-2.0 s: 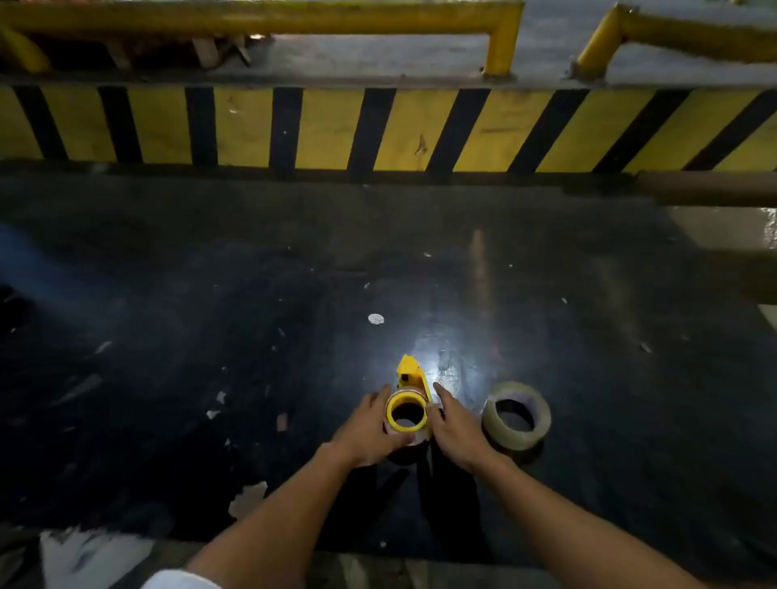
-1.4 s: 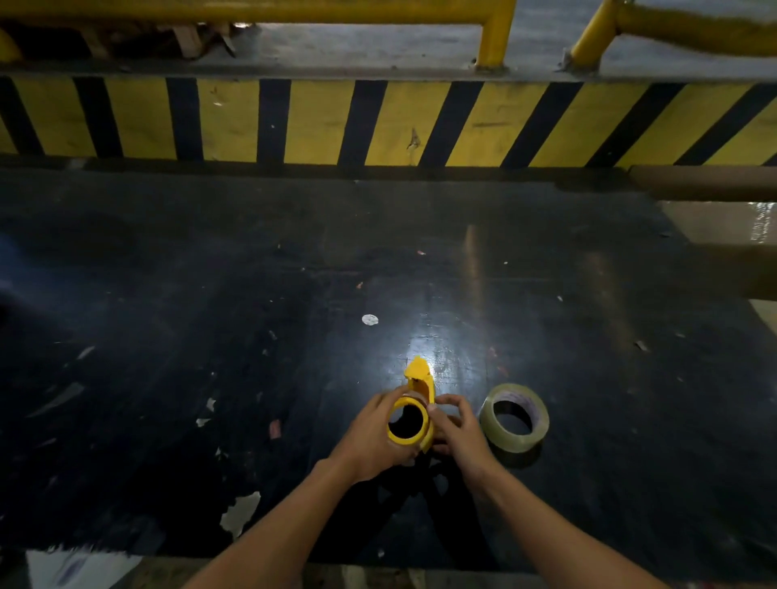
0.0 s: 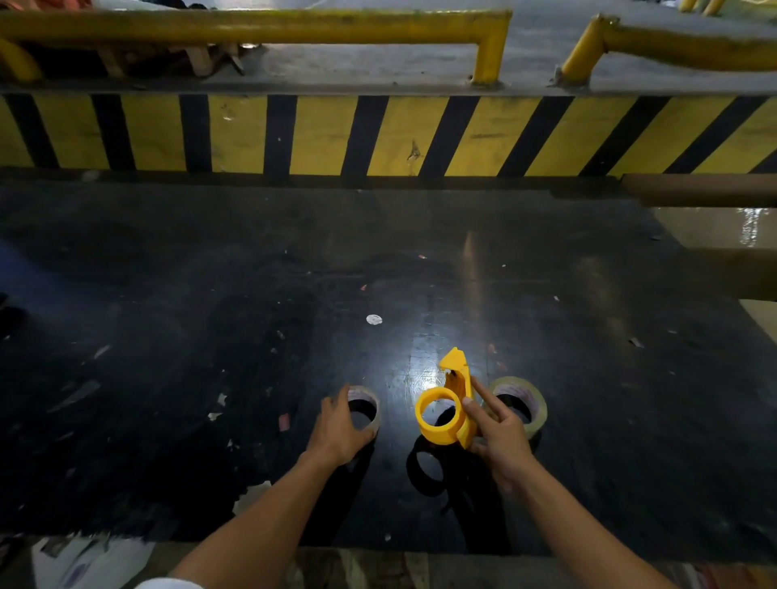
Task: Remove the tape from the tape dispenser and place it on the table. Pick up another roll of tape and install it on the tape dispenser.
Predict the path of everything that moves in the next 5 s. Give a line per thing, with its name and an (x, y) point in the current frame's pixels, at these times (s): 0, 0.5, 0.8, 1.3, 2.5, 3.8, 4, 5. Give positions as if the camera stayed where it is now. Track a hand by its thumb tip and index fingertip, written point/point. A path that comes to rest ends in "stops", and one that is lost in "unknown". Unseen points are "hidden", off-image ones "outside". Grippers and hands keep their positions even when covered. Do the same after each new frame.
yellow tape dispenser: (449, 403) (539, 392) (600, 409) (587, 418) (516, 400) (513, 351) (515, 345) (505, 333)
full clear tape roll: (516, 407) (516, 407) (524, 404) (517, 397) (495, 378) (499, 356) (502, 350) (493, 342)
left hand: (378, 426)/(346, 384) (484, 408)/(464, 355) (538, 446)/(526, 387) (533, 421)/(517, 375) (516, 408)/(485, 335) (470, 345)/(442, 334) (476, 343)/(446, 328) (460, 332)/(443, 307)
right hand: (462, 401)/(466, 379) (557, 392)/(565, 373) (620, 409)/(633, 393) (605, 419)/(614, 401) (530, 404)/(534, 383) (528, 364)/(528, 344) (530, 359)/(528, 340) (521, 340)/(528, 321)

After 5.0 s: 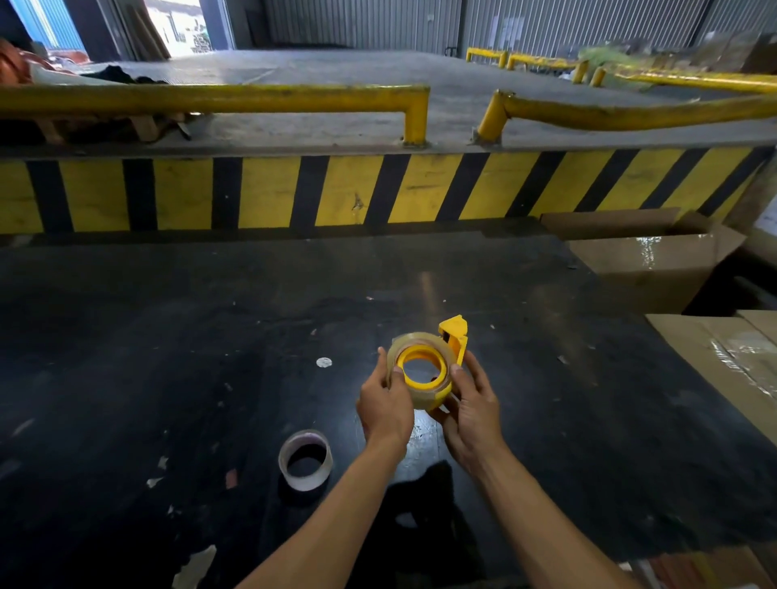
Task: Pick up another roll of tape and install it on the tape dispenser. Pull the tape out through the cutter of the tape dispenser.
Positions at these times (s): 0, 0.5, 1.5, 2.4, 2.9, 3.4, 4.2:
yellow tape dispenser: (435, 361) (432, 344) (418, 359) (407, 360) (401, 369) (411, 383) (409, 390)
full clear tape roll: (420, 369) (419, 354) (411, 377) (418, 384) (412, 393) (425, 410) (422, 416)
left hand: (394, 363)/(378, 342) (397, 354)/(375, 327) (424, 379)/(405, 333) (426, 395)/(398, 328) (422, 401)/(391, 335) (434, 423)/(400, 351) (430, 429)/(399, 356)
right hand: (449, 365)/(454, 348) (433, 354)/(461, 324) (429, 377)/(428, 340) (423, 357)/(414, 332) (422, 373)/(415, 353) (432, 327)/(424, 320) (426, 327)/(423, 323)

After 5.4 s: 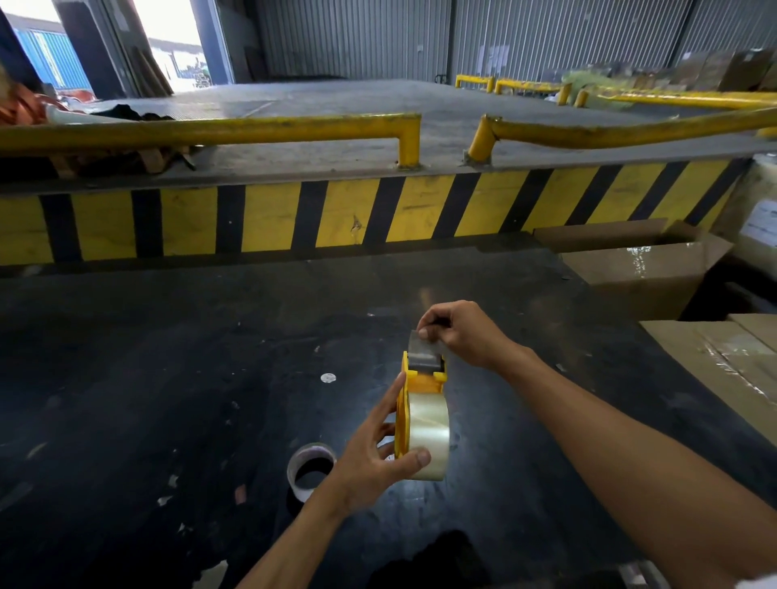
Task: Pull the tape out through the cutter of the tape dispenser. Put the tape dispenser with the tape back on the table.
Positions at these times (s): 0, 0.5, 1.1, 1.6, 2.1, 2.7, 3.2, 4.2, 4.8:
yellow tape dispenser: (419, 404) (402, 389) (392, 376) (408, 382) (405, 374) (382, 374) (375, 389) (395, 397) (402, 388)
full clear tape roll: (426, 435) (412, 419) (385, 398) (399, 398) (399, 395) (389, 405) (382, 422) hidden hidden
left hand: (432, 455)/(404, 375) (419, 440)/(387, 366) (396, 404)/(376, 358) (367, 403)/(376, 352) (406, 373)/(384, 347) (391, 378)/(357, 335) (373, 395)/(354, 359) (404, 421)/(369, 372) (414, 399)/(379, 356)
right hand: (424, 331)/(420, 331) (442, 343)/(429, 336) (399, 408)/(405, 371) (412, 405)/(422, 360) (403, 410)/(419, 374) (384, 430)/(401, 384) (415, 350)/(411, 346) (396, 335)/(394, 338) (405, 334)/(397, 336)

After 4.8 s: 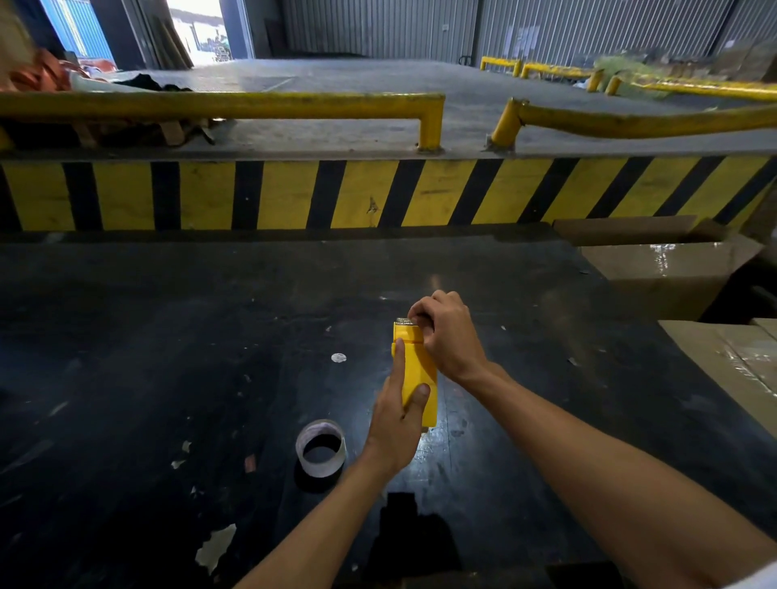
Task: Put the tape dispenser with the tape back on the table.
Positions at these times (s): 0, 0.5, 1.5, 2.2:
yellow tape dispenser: (415, 370) (417, 375) (429, 390) (419, 431)
full clear tape roll: hidden hidden (406, 404) (414, 445)
left hand: (427, 382)/(394, 337) (427, 382)/(397, 336) (437, 427)/(408, 357) (393, 442)/(400, 431)
right hand: (421, 317)/(412, 319) (418, 327)/(414, 326) (425, 387)/(439, 352) (430, 422)/(429, 388)

